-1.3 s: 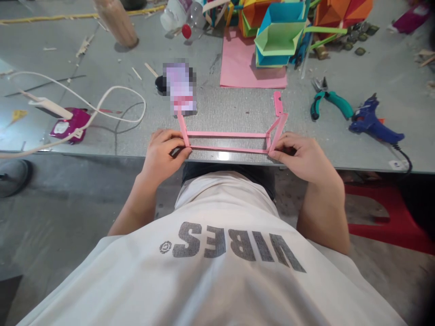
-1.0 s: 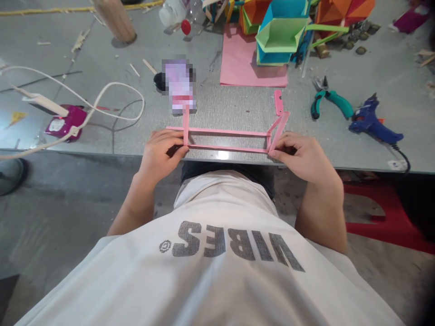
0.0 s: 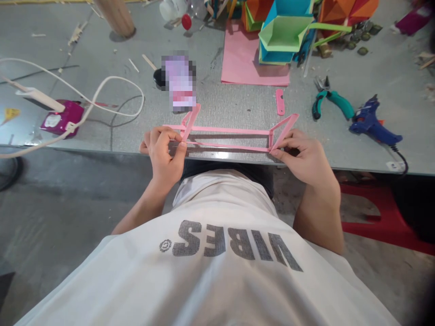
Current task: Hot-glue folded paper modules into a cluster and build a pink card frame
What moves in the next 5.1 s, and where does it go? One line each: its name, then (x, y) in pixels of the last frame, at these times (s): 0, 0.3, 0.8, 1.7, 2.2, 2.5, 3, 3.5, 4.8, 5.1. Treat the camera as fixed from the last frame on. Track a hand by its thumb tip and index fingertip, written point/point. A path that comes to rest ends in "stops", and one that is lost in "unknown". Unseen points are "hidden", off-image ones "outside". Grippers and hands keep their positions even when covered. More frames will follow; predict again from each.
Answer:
pink card triangle: (190, 123) (186, 127) (185, 124) (184, 125) (188, 130) (196, 132) (208, 135) (207, 141) (206, 135) (207, 133)
right hand: (267, 150)/(269, 154) (270, 152)/(268, 155) (280, 151)/(274, 147) (286, 165)/(269, 165) (281, 177)/(261, 162) (278, 177)/(258, 162) stops

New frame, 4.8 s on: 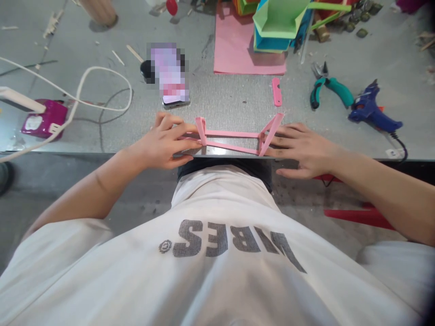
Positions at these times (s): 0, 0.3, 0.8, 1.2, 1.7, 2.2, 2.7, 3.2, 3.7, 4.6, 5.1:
pink card frame: (224, 139) (225, 140) (226, 140) (227, 138) (226, 138) (227, 134) (227, 134) (227, 133) (225, 138) (229, 135) (231, 132)
pink card triangle: (201, 130) (202, 128) (206, 122) (207, 118) (205, 117) (207, 115) (207, 114) (206, 114) (206, 124) (214, 127) (218, 123)
left hand: (191, 157)/(198, 148) (192, 157)/(200, 148) (202, 139)/(202, 137) (206, 137)/(210, 134) (202, 135)/(202, 136) (203, 133)/(205, 128) (205, 132)/(207, 132) (205, 133)/(207, 132) (204, 140)/(206, 139) (207, 142)/(214, 136) (211, 141)/(216, 136)
right hand: (276, 169)/(256, 156) (275, 169)/(256, 153) (274, 168)/(254, 154) (273, 166)/(255, 154) (272, 167)/(255, 155) (270, 171)/(260, 158) (272, 165)/(255, 155) (272, 165)/(255, 155) (277, 152)/(267, 144) (262, 138)/(268, 144) (240, 146)/(237, 146)

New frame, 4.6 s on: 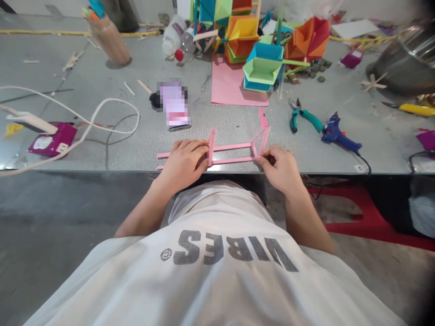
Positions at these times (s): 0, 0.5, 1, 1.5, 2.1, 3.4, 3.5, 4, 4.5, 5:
pink card frame: (225, 154) (227, 151) (228, 150) (228, 150) (228, 150) (225, 146) (224, 149) (226, 145) (231, 145) (226, 146)
pink card triangle: (212, 147) (215, 144) (215, 144) (213, 144) (216, 142) (219, 149) (223, 148) (226, 147) (230, 150) (232, 155)
left hand: (206, 159)/(212, 155) (209, 158)/(214, 154) (211, 158)/(213, 152) (212, 157)/(211, 154) (219, 162)/(213, 157) (212, 165)/(214, 165) (213, 167)/(216, 166) (217, 166)/(222, 157) (231, 164)/(226, 162) (230, 171)/(225, 165)
right hand: (254, 156)/(259, 162) (235, 163)/(233, 163) (211, 179)/(215, 143) (212, 178)/(214, 143) (212, 178)/(214, 143) (217, 162)/(224, 157) (222, 158)/(227, 156) (227, 157)/(229, 154) (238, 153)/(239, 150) (249, 180)/(247, 179)

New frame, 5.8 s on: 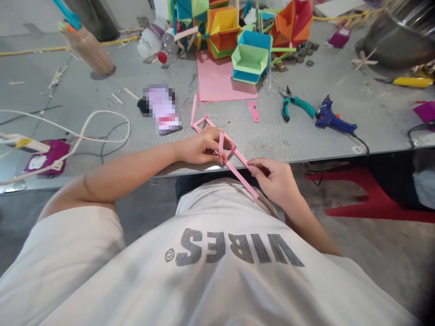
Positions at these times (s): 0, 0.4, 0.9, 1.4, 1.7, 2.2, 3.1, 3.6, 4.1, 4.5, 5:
pink card frame: (219, 143) (219, 141) (219, 141) (219, 141) (220, 140) (222, 138) (228, 140) stops
pink card triangle: (224, 149) (224, 147) (224, 148) (222, 149) (224, 149) (226, 141) (231, 146) stops
translucent glue stick: (269, 71) (269, 71) (269, 71) (269, 71) (269, 71) (269, 71) hidden hidden (229, 149) (151, 134) (240, 161)
blue hot glue gun: (330, 118) (330, 118) (330, 118) (330, 118) (330, 118) (330, 118) (330, 118) (330, 118) (330, 118) (330, 118) (350, 107)
left hand: (225, 164)/(226, 164) (225, 163)/(226, 164) (226, 166)/(227, 164) (226, 162)/(228, 163) (227, 164)/(229, 164) (227, 157)/(225, 155) (220, 149)/(221, 141) (213, 134)/(214, 133) (255, 174)/(259, 133) (123, 106)/(182, 122) (245, 156)/(252, 159)
right hand: (250, 167)/(245, 167) (246, 172)/(244, 169) (244, 172)/(252, 167) (258, 154)/(258, 155) (243, 150)/(236, 147) (280, 99)/(280, 99) (271, 74)/(274, 70) unknown

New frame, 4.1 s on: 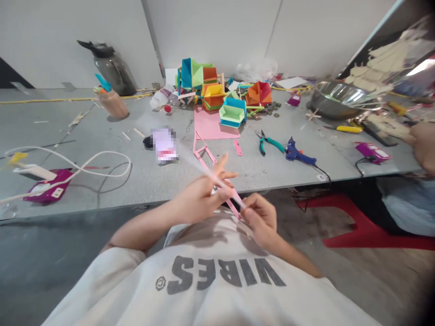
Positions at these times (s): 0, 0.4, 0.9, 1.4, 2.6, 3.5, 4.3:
translucent glue stick: (212, 177) (159, 166) (222, 186) (251, 189) (243, 192) (239, 192) (185, 168)
blue hot glue gun: (296, 153) (296, 153) (306, 146) (273, 153) (289, 156) (279, 162) (284, 154)
left hand: (234, 196)/(238, 165) (147, 151)/(180, 158) (228, 183)/(236, 185) (259, 190)/(262, 192) (242, 193)/(244, 198) (238, 193)/(240, 197) (197, 155)/(196, 154)
right hand: (247, 207)/(247, 215) (270, 171)/(268, 167) (301, 154)/(299, 155) (274, 173)/(272, 154) (270, 181)/(284, 168) (263, 182)/(275, 173) (272, 170)/(282, 162)

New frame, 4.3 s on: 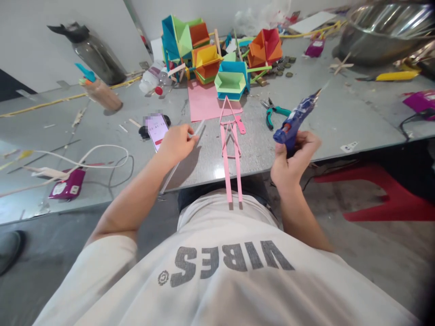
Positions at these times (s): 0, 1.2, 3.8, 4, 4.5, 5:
pink card frame: (230, 148) (220, 153) hidden (213, 154) (247, 150) (254, 149)
pink card triangle: (230, 144) (222, 154) hidden (216, 159) (247, 153) (253, 153)
translucent glue stick: (182, 155) (186, 143) stops
blue hot glue gun: (295, 124) (271, 144) (267, 180) (259, 176) stops
left hand: (195, 139)/(193, 138) (230, 161)/(227, 155) unknown
right hand: (279, 146)/(293, 134) (258, 150)/(260, 150) (262, 188)/(264, 187) (256, 180)/(262, 189) (251, 181)/(263, 191) (250, 179)/(262, 189)

